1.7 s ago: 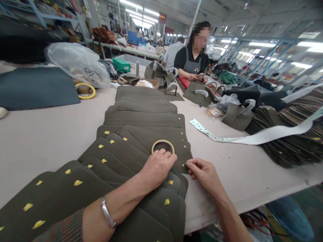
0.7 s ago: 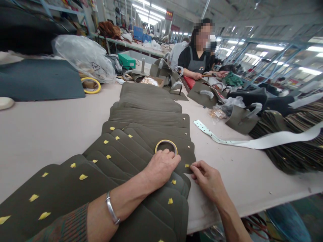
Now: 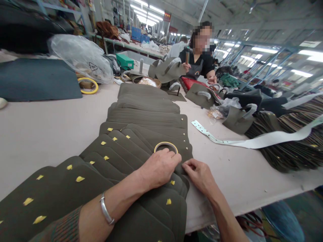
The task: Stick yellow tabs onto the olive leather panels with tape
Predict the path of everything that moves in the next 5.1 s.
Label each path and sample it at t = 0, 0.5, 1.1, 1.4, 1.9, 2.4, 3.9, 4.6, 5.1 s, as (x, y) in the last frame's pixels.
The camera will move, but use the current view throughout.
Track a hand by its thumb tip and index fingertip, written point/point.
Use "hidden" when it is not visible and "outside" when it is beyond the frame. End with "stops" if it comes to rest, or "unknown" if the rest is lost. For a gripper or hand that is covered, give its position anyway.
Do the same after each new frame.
yellow tape roll: (166, 150) (168, 149) (168, 151) (169, 152) (172, 153) (165, 151) (168, 151) (168, 150) (171, 152)
left hand: (174, 163)/(175, 165) (177, 163)/(185, 156) (177, 163)/(177, 165) (181, 164)/(177, 169) (182, 165)/(180, 170) (174, 166)/(173, 167) (176, 163)/(182, 159) (175, 162)/(177, 166) (180, 162)/(178, 167)
right hand: (185, 165)/(184, 170) (188, 163)/(184, 159) (185, 166)/(180, 167) (183, 163)/(182, 166) (186, 158)/(187, 160) (185, 160)/(185, 163) (189, 165)/(185, 165) (185, 165)/(180, 166) (190, 155)/(190, 158)

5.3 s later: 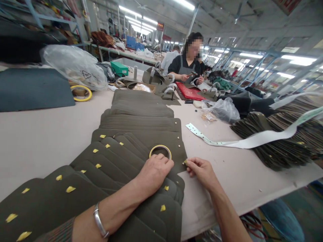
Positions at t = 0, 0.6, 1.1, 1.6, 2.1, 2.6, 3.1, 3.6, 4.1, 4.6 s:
yellow tape roll: (160, 154) (161, 154) (161, 155) (162, 154) (165, 159) (165, 157) (162, 154) (162, 155) (163, 156) (168, 151)
small yellow tape tab: (184, 163) hidden hidden hidden hidden hidden (187, 185) stops
left hand: (169, 167)/(169, 170) (169, 170)/(169, 171) (168, 168)/(169, 170) (171, 167)/(170, 170) (175, 172)/(181, 158) (174, 170)/(173, 173) (171, 168)/(172, 170) (168, 170)/(169, 172) (168, 170)/(169, 171) (172, 165)/(174, 164)
right hand: (186, 160)/(186, 164) (185, 165)/(184, 165) (186, 166)/(185, 169) (186, 173)/(185, 178) (181, 172)/(176, 167) (181, 171)/(177, 174) (187, 162)/(187, 165) (184, 162)/(183, 162) (184, 162)/(183, 167) (178, 158)/(176, 158)

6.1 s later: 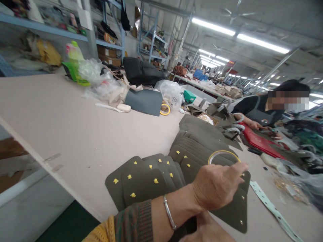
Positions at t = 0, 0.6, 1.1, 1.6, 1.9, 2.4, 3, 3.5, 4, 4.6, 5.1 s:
yellow tape roll: (225, 162) (142, 129) (126, 138) stops
stack of olive leather panels with yellow tabs: hidden (157, 214) (158, 235) outside outside (200, 234) (198, 220) (184, 212) (194, 214) (199, 223) (208, 229)
left hand: (242, 179)/(246, 164) (148, 135)/(152, 130) outside outside outside (187, 225)/(195, 209) (189, 228)/(216, 197) (186, 220)/(208, 195) unknown

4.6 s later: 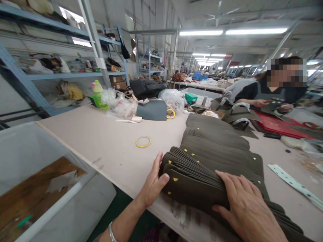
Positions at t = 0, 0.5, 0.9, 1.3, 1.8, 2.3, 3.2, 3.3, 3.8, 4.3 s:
stack of olive leather panels with yellow tabs: (209, 187) (217, 190) (215, 190) (212, 190) (207, 188) (212, 190) (215, 195) (215, 196) (215, 194) (216, 193)
left hand: (171, 175)/(163, 154) (203, 207)/(209, 162) (198, 191)/(210, 165) (197, 192)/(211, 168) (195, 192)/(212, 169) (193, 195)/(213, 172) (198, 194)/(230, 187) (198, 193)/(230, 188) (201, 193)/(212, 200) (200, 188)/(209, 196)
right hand: (216, 196)/(217, 174) (219, 199)/(216, 174) outside outside (294, 237)/(283, 228) (263, 220)/(264, 206) (267, 213)/(253, 209) (260, 212)/(249, 204) (248, 208)/(247, 214) (301, 233)/(296, 230)

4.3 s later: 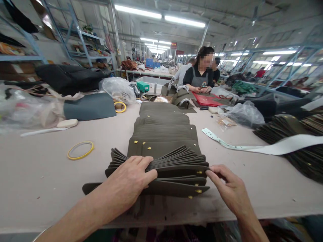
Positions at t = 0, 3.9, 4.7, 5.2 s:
stack of olive leather panels with yellow tabs: (159, 173) (285, 145) (277, 151) (278, 154)
left hand: (142, 178)/(151, 181) (284, 127)/(300, 135) (269, 140)/(249, 136) unknown
right hand: (210, 172)/(209, 171) (303, 155)/(289, 160) (295, 160)/(285, 169) (302, 158)/(292, 168)

